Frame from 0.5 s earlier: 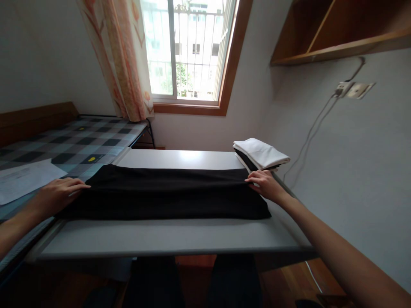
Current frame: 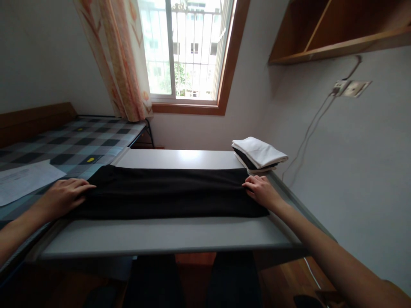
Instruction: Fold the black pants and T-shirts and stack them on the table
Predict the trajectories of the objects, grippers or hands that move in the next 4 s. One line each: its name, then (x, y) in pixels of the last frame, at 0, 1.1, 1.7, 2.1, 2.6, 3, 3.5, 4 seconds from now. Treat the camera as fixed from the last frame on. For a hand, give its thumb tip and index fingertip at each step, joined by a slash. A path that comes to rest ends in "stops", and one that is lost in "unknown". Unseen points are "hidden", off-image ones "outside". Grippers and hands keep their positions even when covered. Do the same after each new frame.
black T-shirt with pink lettering: (168, 193) (170, 182) (170, 171) stops
left hand: (88, 198)/(99, 192) (137, 200)/(145, 185) (144, 177)/(145, 170) (140, 181)/(139, 171) (150, 186)/(153, 184) (151, 185)/(152, 183) (119, 175)/(124, 169) (104, 173)/(109, 172)
right hand: (247, 188)/(243, 187) (219, 196)/(216, 183) (222, 173)/(221, 163) (237, 171)/(241, 171) (236, 171)/(240, 175) (213, 178)/(217, 182) (229, 171)/(229, 165) (229, 162)/(227, 161)

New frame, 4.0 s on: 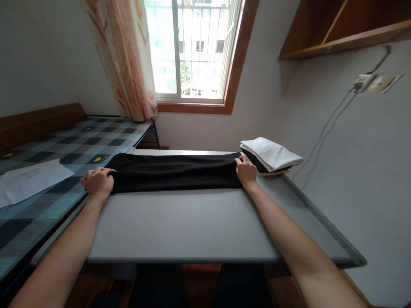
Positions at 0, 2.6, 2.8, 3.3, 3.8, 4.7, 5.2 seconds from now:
black T-shirt with pink lettering: (173, 172) (182, 171) stops
left hand: (109, 174)/(114, 173) (136, 159)/(136, 155) (135, 175)/(139, 172) (114, 182)/(123, 176) (111, 181)/(122, 172) (173, 178)/(176, 175) (183, 170)/(186, 170)
right hand: (238, 164)/(235, 163) (246, 170)/(244, 163) (254, 166)/(251, 162) (240, 172)/(238, 163) (241, 169)/(239, 163) (235, 171)/(234, 164) (235, 171)/(234, 165)

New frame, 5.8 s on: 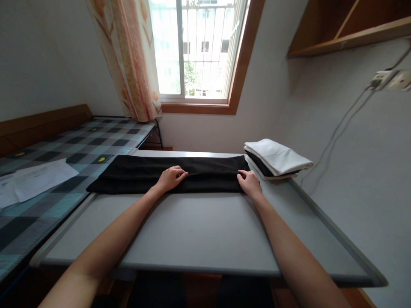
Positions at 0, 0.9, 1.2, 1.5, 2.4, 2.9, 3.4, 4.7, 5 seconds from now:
left hand: (185, 173)/(185, 175) (177, 173)/(173, 163) (173, 168)/(168, 162) (159, 164)/(152, 159) (126, 166)/(127, 163) (154, 170)/(154, 164) (170, 179)/(170, 169) (115, 166)/(108, 170) (132, 156)/(124, 159)
right hand: (239, 174)/(238, 170) (201, 165)/(205, 158) (221, 163)/(225, 159) (226, 164)/(230, 160) (217, 175)/(218, 167) (217, 175)/(217, 168) (231, 172)/(235, 166) unknown

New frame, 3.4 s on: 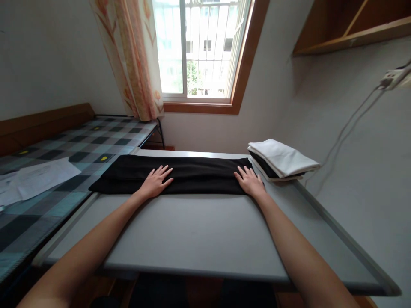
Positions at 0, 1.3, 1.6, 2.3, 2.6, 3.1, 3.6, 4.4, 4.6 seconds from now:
black T-shirt with pink lettering: (181, 175) (181, 176) (187, 175) (202, 176) stops
left hand: (172, 179)/(172, 169) (118, 165)/(110, 169) (134, 156)/(127, 159) (177, 168)/(176, 160) (180, 171)/(180, 165) (183, 172)/(185, 167) (184, 173)/(185, 169) (181, 172)/(182, 168) (185, 171)/(184, 167)

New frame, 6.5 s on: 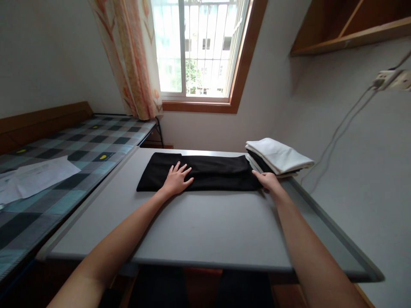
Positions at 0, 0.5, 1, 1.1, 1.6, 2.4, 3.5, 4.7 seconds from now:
black T-shirt with pink lettering: (200, 173) (200, 173) (197, 172) (197, 172) (180, 171) (183, 172) (181, 172) (179, 171)
right hand: (252, 172)/(255, 181) (244, 166)/(247, 164) unknown

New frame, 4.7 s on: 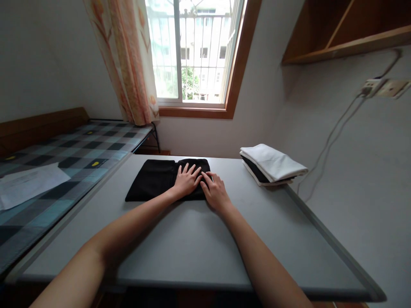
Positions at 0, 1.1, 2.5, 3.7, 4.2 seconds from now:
left hand: (201, 176)/(201, 168) (187, 186)/(185, 174) (170, 196)/(176, 185) (168, 186)/(174, 185) (168, 176)/(164, 168)
right hand: (201, 183)/(201, 175) (189, 200)/(193, 179) (179, 179)/(180, 170) stops

